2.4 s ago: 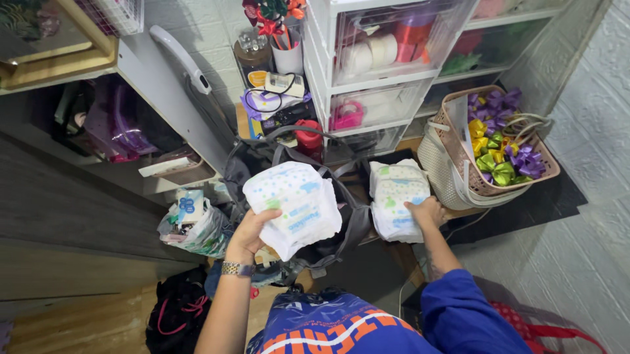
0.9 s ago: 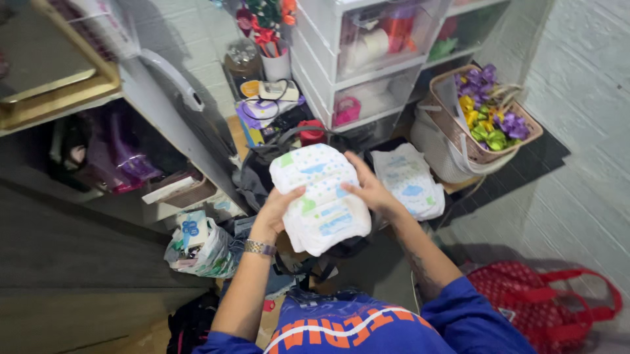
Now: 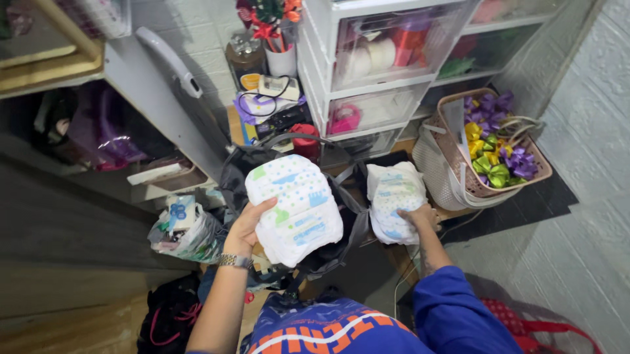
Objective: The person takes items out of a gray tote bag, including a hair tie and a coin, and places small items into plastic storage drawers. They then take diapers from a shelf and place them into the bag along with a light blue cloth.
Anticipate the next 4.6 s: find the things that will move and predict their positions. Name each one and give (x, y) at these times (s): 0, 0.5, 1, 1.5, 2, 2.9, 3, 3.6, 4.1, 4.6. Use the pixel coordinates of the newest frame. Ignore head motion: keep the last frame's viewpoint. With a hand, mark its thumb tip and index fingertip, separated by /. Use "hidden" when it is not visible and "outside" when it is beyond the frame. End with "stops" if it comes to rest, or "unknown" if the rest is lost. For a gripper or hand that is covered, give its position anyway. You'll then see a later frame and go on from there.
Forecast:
stack of white diapers: (293, 209) (295, 205) (287, 194) (306, 203) (317, 212) (299, 207) (299, 208) (298, 215) (296, 206) (312, 205)
white patterned diaper: (294, 209) (296, 205) (288, 194) hidden hidden hidden hidden hidden hidden hidden
white patterned diaper: (397, 202) (409, 170) (360, 182) (311, 210) (321, 217) (303, 207) (304, 209) (303, 216) (298, 207) hidden
white patterned diaper: hidden (382, 241) (382, 241) (382, 241) (382, 241) (397, 206) (396, 206) (397, 205) (418, 183) (307, 212)
left hand: (275, 201)/(281, 188) (276, 198)/(282, 184) (280, 192)/(282, 172) (305, 190)/(314, 167) (304, 193)/(310, 173) (287, 202)/(288, 181) (287, 202)/(289, 182) (285, 206)/(288, 189) (282, 198)/(285, 181) (290, 193)/(297, 172)
right hand: (395, 213)/(423, 206) (416, 171)/(416, 156) (395, 202)/(371, 188) (316, 179)/(299, 151) (312, 178)/(308, 148) (393, 216)/(418, 210) (393, 214)/(416, 209) (393, 203)/(410, 195) (429, 181)/(434, 174) (336, 195)/(339, 187)

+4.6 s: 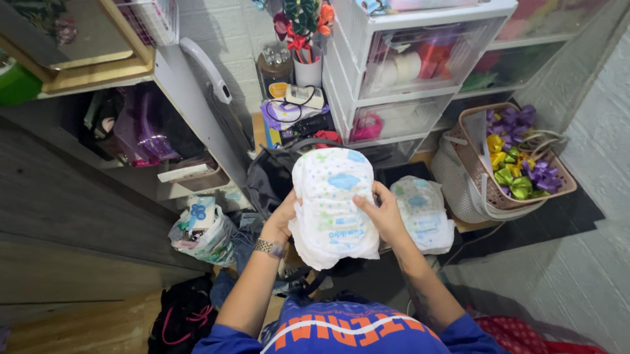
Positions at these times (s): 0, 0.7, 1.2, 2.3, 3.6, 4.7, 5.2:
stack of white diapers: (332, 208) (314, 209) (312, 216) (317, 206) (308, 219) (303, 217) (315, 177)
white patterned diaper: (423, 213) (416, 214) (414, 214) (318, 204) (312, 217) hidden hidden
white patterned diaper: hidden hidden hidden (422, 213) (425, 198) (306, 215) (319, 175)
left hand: (311, 195)/(318, 176) (302, 204)/(299, 182) (298, 211)/(293, 190) (304, 197)/(290, 175) (290, 211)/(279, 189) (283, 209)/(269, 185) (288, 178)/(283, 159)
right hand: (356, 200)/(359, 193) (414, 209)/(436, 203) (413, 220)/(434, 206) (340, 202)/(355, 179) (428, 195)/(438, 195) (421, 203)/(436, 205) (392, 162)/(379, 148)

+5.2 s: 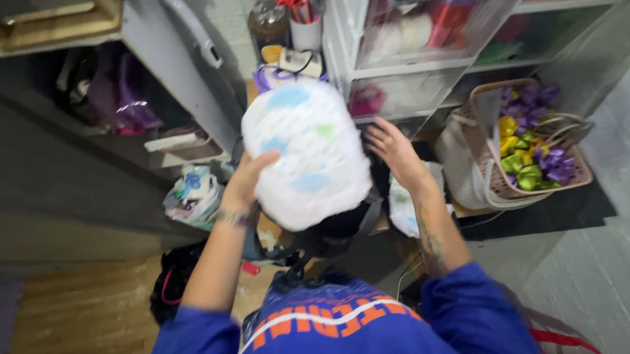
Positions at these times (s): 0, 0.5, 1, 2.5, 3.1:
stack of white diapers: (306, 154) (337, 122) (348, 135) (305, 190) (281, 181)
white patterned diaper: (307, 154) (330, 135) hidden hidden hidden
gray tote bag: (340, 228) (340, 228) (316, 192) (317, 210) (308, 202)
left hand: (276, 155)/(274, 133) (293, 131)/(279, 94) (277, 207)/(285, 197) (256, 181)/(255, 167) (251, 172)/(239, 153)
right hand: (391, 142)/(379, 124) (347, 140)/(366, 88) (355, 158)/(370, 127) (305, 198)/(293, 201) (280, 174)/(268, 166)

